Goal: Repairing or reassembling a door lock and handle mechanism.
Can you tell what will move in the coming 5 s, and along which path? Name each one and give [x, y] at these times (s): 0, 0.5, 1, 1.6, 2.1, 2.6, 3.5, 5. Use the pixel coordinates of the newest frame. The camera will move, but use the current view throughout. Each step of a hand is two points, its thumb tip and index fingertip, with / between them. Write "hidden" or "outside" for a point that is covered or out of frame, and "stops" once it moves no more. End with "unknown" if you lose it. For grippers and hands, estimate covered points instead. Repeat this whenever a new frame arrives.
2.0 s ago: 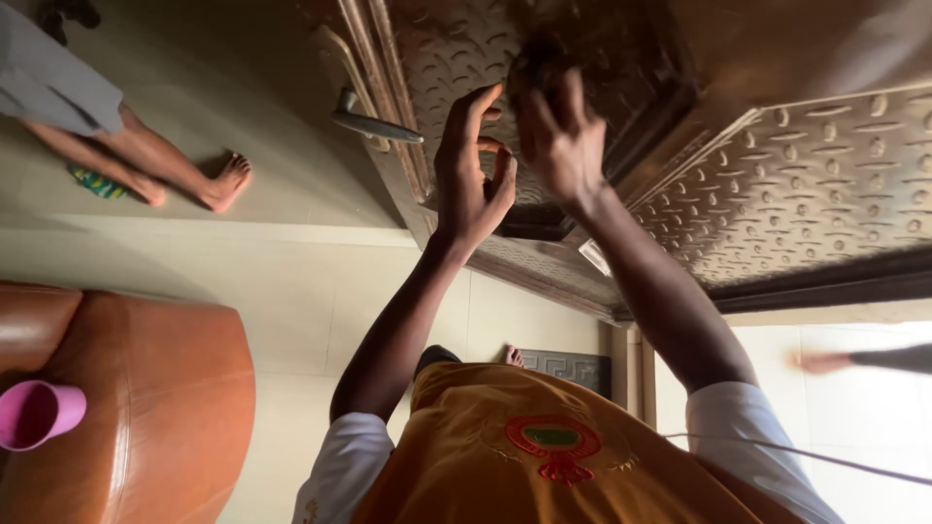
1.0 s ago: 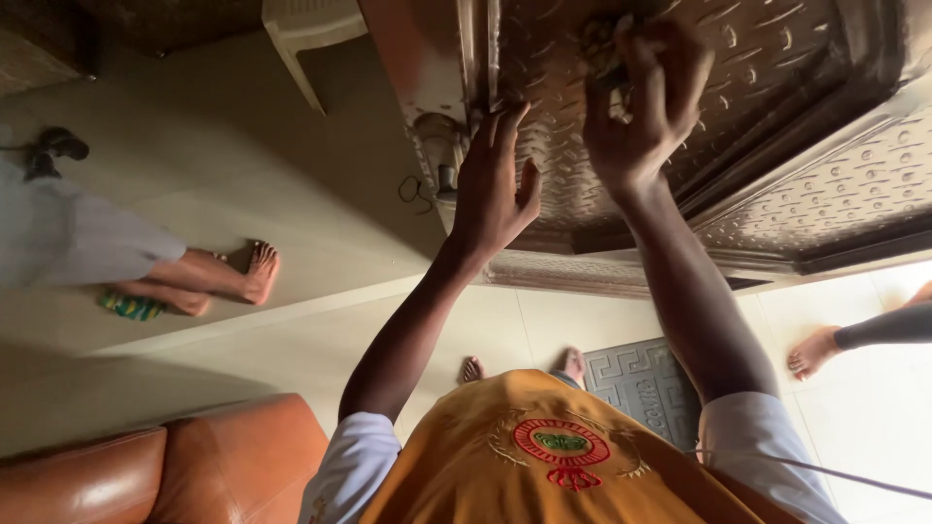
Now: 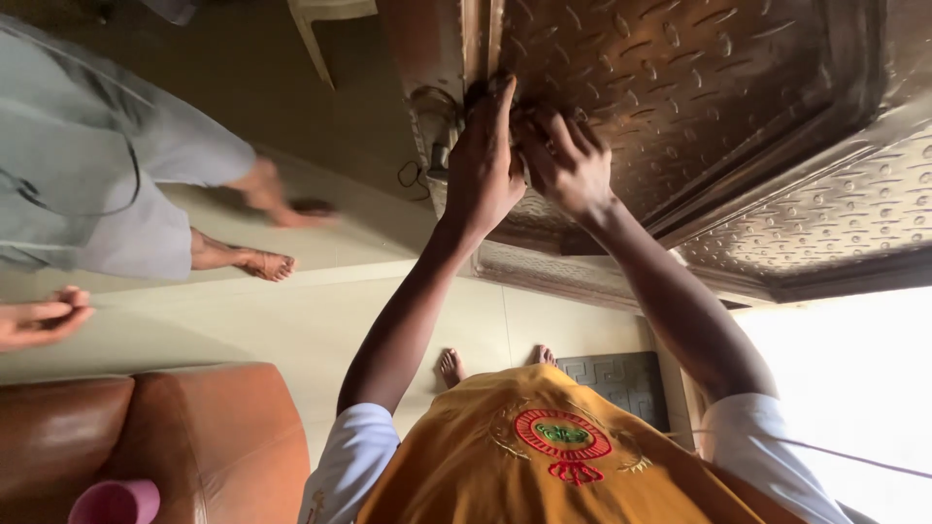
green and yellow patterned cloth: [530, 125] [607, 26] [627, 23] [610, 71] [584, 92] [568, 61] [529, 77] outside
brown embossed metal door: [619, 124] [607, 116] [614, 118] [622, 120] [621, 117] [623, 107] [604, 105] [540, 59]
left hand: [511, 158]/[505, 80] [513, 121]/[507, 60] [529, 116]/[516, 58] [547, 124]/[538, 54] [559, 123]/[555, 52] [536, 112]/[529, 40] [499, 118]/[488, 48] [440, 69]/outside
right hand: [529, 135]/[517, 126] [610, 28]/[611, 1] [618, 34]/[608, 17] [614, 68]/[599, 65] [579, 102]/[571, 101] [567, 62]/[560, 43] [517, 87]/[510, 66] outside

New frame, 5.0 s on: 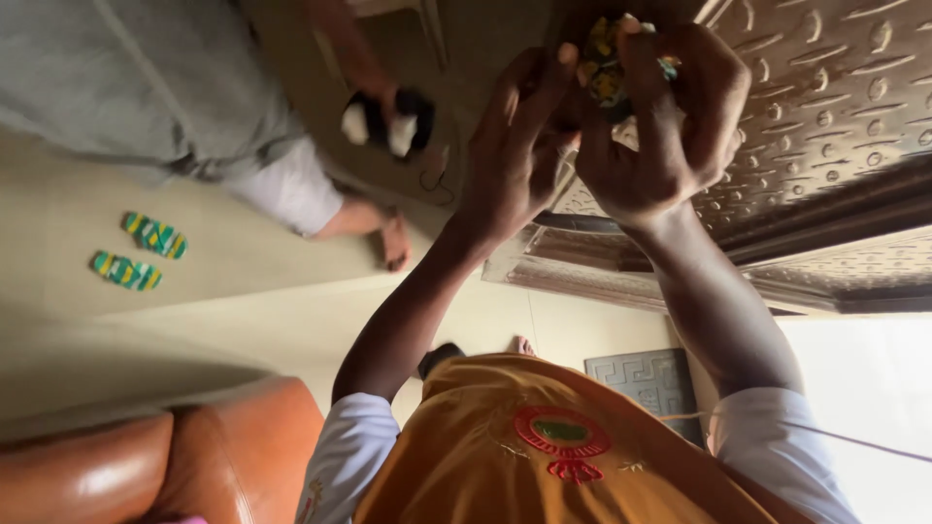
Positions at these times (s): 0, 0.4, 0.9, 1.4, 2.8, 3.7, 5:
green and yellow patterned cloth: [617, 65] [565, 70] [568, 73] [569, 117] [572, 103] [636, 46] [666, 72]
brown embossed metal door: [735, 131] [657, 145] [656, 156] [677, 152] [669, 157] [679, 166] [707, 169]
left hand: [582, 125]/[561, 58] [548, 120]/[533, 27] [534, 100]/[534, 26] [539, 96]/[520, 28] [529, 103]/[527, 29] [533, 114]/[535, 35] [547, 121]/[530, 27]
right hand: [581, 69]/[632, 24] [571, 86]/[579, 39] [579, 55]/[569, 24] [545, 101]/[543, 82] [561, 85]/[548, 62] [614, 48]/[599, 19] [621, 64]/[609, 50]

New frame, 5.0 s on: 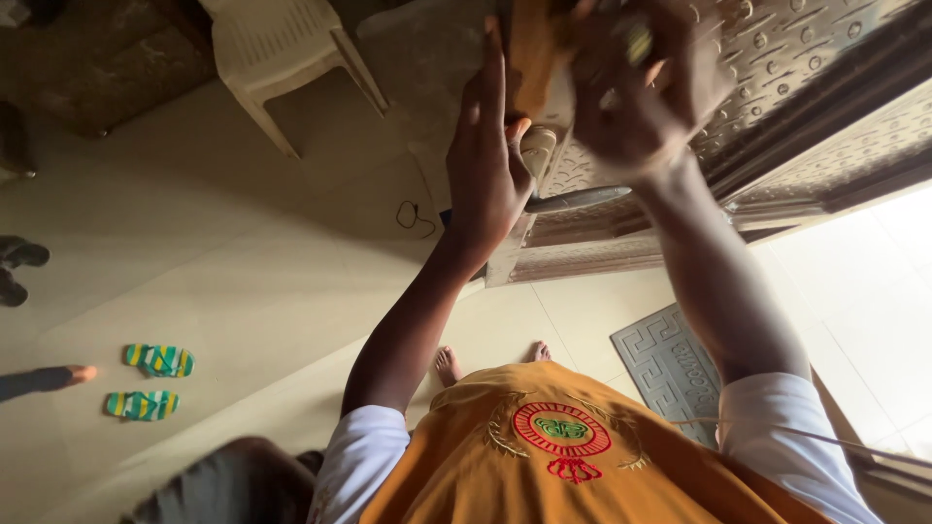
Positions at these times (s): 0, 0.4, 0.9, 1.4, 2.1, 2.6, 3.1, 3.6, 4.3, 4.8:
green and yellow patterned cloth: [629, 41] [580, 107] [636, 10] [575, 95] [627, 21] [541, 104] [653, 8] outside [548, 100] [650, 11]
brown embossed metal door: [692, 114] [682, 109] [679, 105] [663, 106] [651, 111] [643, 108] [648, 107] [649, 104] [651, 110] [668, 111]
left hand: [525, 120]/[492, 42] [522, 123]/[489, 50] [515, 118]/[494, 55] [515, 121]/[495, 46] [506, 121]/[500, 51] [506, 113]/[490, 52] [498, 121]/[501, 62] [496, 127]/[501, 48] [511, 120]/[492, 53] [503, 126]/[499, 54]
right hand: [584, 47]/[571, 38] [540, 99]/[548, 96] [621, 16]/[606, 7] [550, 79]/[540, 78] [605, 19]/outside [516, 102]/[505, 90] outside outside [509, 94]/[513, 75] outside

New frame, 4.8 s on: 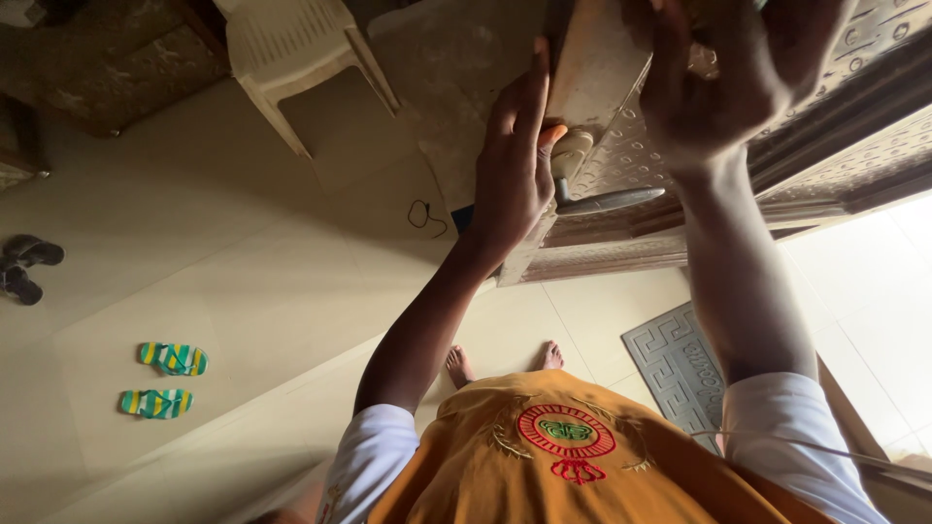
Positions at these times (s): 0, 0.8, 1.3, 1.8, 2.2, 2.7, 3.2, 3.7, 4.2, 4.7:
green and yellow patterned cloth: [705, 17] [622, 99] [629, 40] [590, 124] [711, 17] [587, 129] [693, 33] [586, 116] [689, 22] [585, 112]
right hand: [676, 5]/outside [589, 87]/[581, 87] [627, 30]/[624, 6] [575, 119]/[560, 110] outside [557, 128]/[559, 113] outside [549, 112]/[552, 99] outside [562, 115]/[556, 99]

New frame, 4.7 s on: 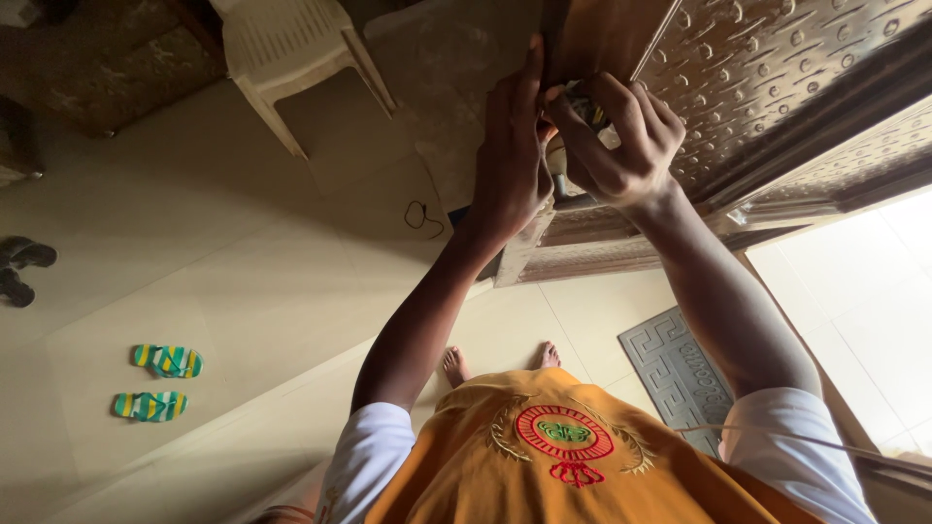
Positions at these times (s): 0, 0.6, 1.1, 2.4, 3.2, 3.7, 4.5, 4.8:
green and yellow patterned cloth: [584, 106] [609, 88] [594, 116] [589, 120] [589, 122] [589, 121] [620, 87] [653, 27]
brown embossed metal door: [702, 116] [706, 117] [698, 121] [698, 121] [698, 119] [709, 115] [758, 89] [767, 90]
right hand: [562, 109]/[555, 93] [570, 76]/[576, 66] [567, 110]/[563, 97] [561, 118]/[562, 101] [560, 118]/[562, 101] [570, 117]/[562, 103] [596, 73]/[580, 65] [616, 21]/[617, 7]

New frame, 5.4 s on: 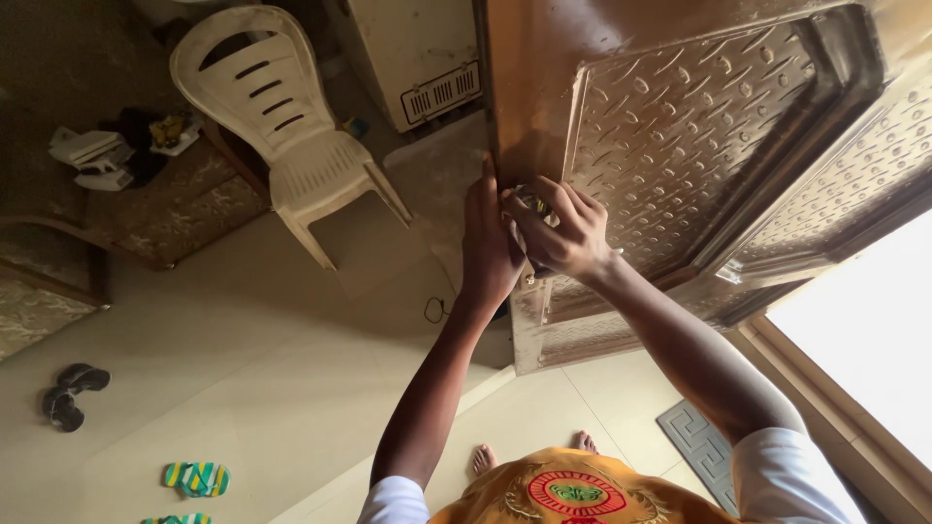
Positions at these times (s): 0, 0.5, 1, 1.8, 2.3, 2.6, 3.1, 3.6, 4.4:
green and yellow patterned cloth: [536, 207] [554, 149] [538, 210] [543, 203] [570, 149] [572, 146] [537, 177] [550, 158] [562, 124]
right hand: [513, 207]/[505, 197] [529, 147]/[528, 143] [524, 214]/[507, 199] [525, 199]/[517, 194] [545, 141]/[542, 145] [545, 137]/[543, 138] [513, 180]/[510, 170] [521, 143]/[518, 145] [535, 108]/[532, 108]

